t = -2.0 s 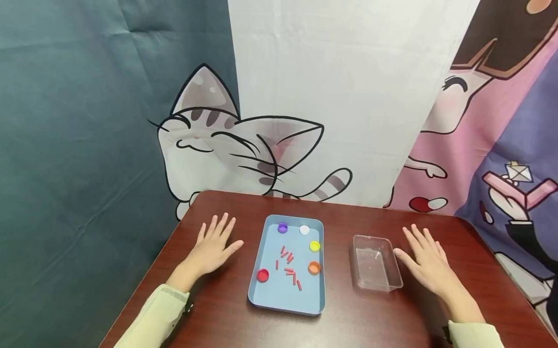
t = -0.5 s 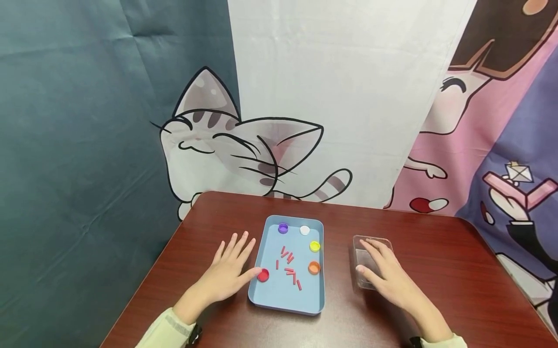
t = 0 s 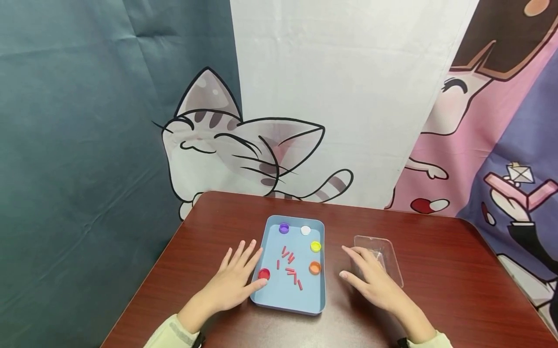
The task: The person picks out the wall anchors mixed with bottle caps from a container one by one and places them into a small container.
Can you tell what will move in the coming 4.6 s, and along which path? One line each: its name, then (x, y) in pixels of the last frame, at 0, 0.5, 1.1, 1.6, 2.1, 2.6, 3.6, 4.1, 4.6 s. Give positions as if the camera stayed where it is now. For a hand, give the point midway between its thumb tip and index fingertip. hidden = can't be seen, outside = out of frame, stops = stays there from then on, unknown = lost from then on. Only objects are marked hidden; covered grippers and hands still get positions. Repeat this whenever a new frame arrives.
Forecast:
right hand: (341, 262) (328, 268) (315, 277) (305, 282) (301, 285) stops

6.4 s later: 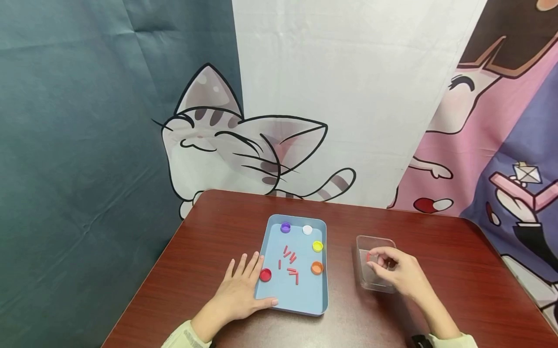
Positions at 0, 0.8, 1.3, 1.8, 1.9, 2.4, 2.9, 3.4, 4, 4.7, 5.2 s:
red wall anchor: (367, 258) (379, 251) (370, 268) stops
right hand: (371, 263) (381, 257) (371, 256) (346, 265) (342, 267) (318, 278) (305, 283) (300, 285) stops

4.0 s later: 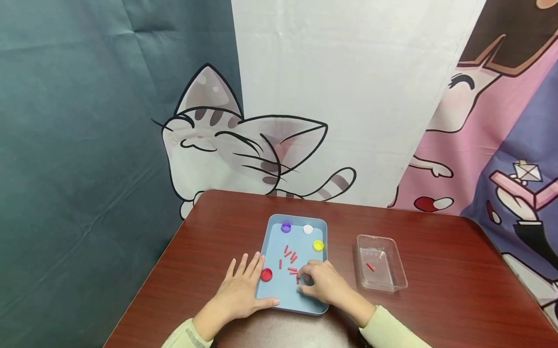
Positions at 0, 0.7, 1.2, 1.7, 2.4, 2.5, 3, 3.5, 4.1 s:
red wall anchor: (297, 280) (298, 280) (297, 280) (299, 278) (304, 274) (309, 272) (334, 263) (361, 255) (385, 247)
right hand: (298, 286) (298, 284) (298, 282) (297, 282) (305, 279) (309, 277) (335, 269) (363, 260) (386, 253)

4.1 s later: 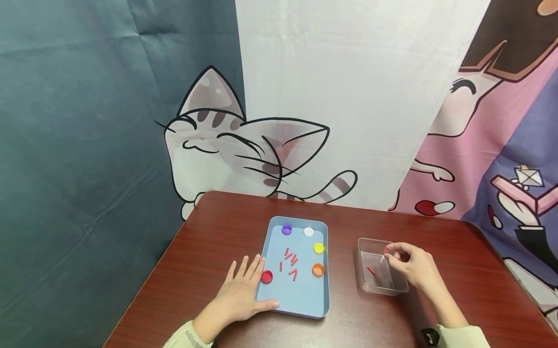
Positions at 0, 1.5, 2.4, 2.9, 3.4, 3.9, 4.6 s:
red wall anchor: (386, 250) hidden (376, 262) stops
right hand: (387, 256) (335, 263) (306, 274) (299, 278) (296, 280) stops

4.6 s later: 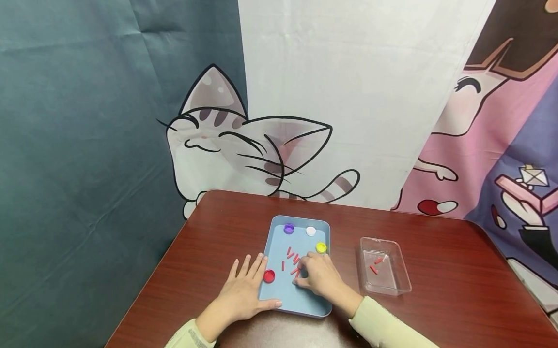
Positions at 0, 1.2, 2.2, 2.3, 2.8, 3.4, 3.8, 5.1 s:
red wall anchor: (297, 275) (299, 272) (339, 259) (344, 259) (372, 257) (392, 255) (396, 254) hidden
right hand: (296, 279) (300, 277) (340, 264) (344, 264) (372, 261) (394, 260) (398, 259) (355, 255)

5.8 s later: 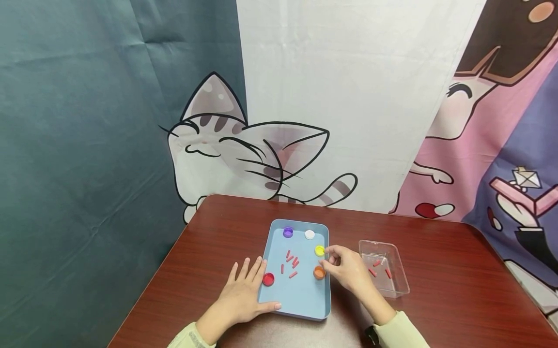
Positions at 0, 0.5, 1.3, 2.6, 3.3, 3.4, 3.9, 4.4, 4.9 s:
red wall anchor: (293, 275) (293, 275) (293, 275) (293, 273) (299, 269) (301, 269) (318, 265) (342, 260) (369, 256)
right hand: (323, 260) (306, 268) (296, 283) (292, 279) (300, 275) (302, 275) (318, 271) (343, 266) (371, 260)

